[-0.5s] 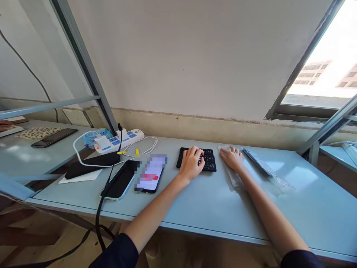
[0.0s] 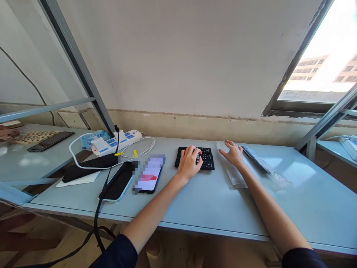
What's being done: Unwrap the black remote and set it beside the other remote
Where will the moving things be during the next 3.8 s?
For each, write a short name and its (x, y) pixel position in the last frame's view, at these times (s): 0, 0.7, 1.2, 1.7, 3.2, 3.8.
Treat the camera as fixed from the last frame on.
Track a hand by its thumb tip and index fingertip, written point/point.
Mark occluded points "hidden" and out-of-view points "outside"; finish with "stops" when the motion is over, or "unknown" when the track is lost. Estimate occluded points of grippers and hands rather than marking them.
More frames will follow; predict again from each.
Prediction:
right hand: (219, 149)/(220, 144) (220, 147)/(218, 146) (243, 150)/(246, 150) (235, 147)/(235, 142) (215, 147)/(214, 141) (215, 149)/(218, 143)

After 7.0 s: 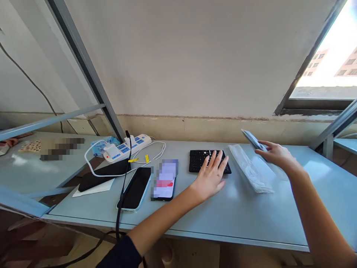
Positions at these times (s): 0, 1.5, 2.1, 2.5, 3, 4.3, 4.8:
black remote control: hidden (195, 156) (192, 156) (199, 160) (198, 160) (218, 167) (210, 173)
left hand: (223, 176)/(229, 158) (209, 159)/(200, 152) (208, 159)/(200, 151) (214, 165)/(207, 155) (211, 164)/(206, 154) (184, 149)/(189, 151) (190, 152)/(192, 152)

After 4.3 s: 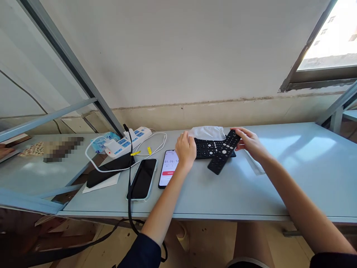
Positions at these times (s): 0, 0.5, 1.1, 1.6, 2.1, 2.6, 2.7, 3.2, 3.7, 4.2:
black remote control: (224, 151) (216, 158) (218, 160) stops
clear plastic sleeve: (207, 134) (209, 135) (213, 143) (211, 142) (210, 142) (207, 140) (213, 141) (222, 156) (252, 137) (255, 147)
left hand: (186, 137)/(192, 138) (193, 139)/(195, 140) (197, 148)/(197, 146) (195, 151)/(192, 147) (195, 152)/(193, 146) (195, 145)/(195, 142) (201, 142)/(200, 141) (210, 148)/(219, 146) (201, 140)/(204, 128) (204, 141)/(208, 135)
right hand: (233, 128)/(229, 131) (232, 165)/(228, 158) (232, 169)/(243, 169) (229, 169)/(243, 170) (230, 170)/(245, 171) (231, 158)/(242, 161) (232, 138)/(237, 144) (222, 163)/(226, 166) (247, 126)/(246, 137) (253, 143)/(256, 149)

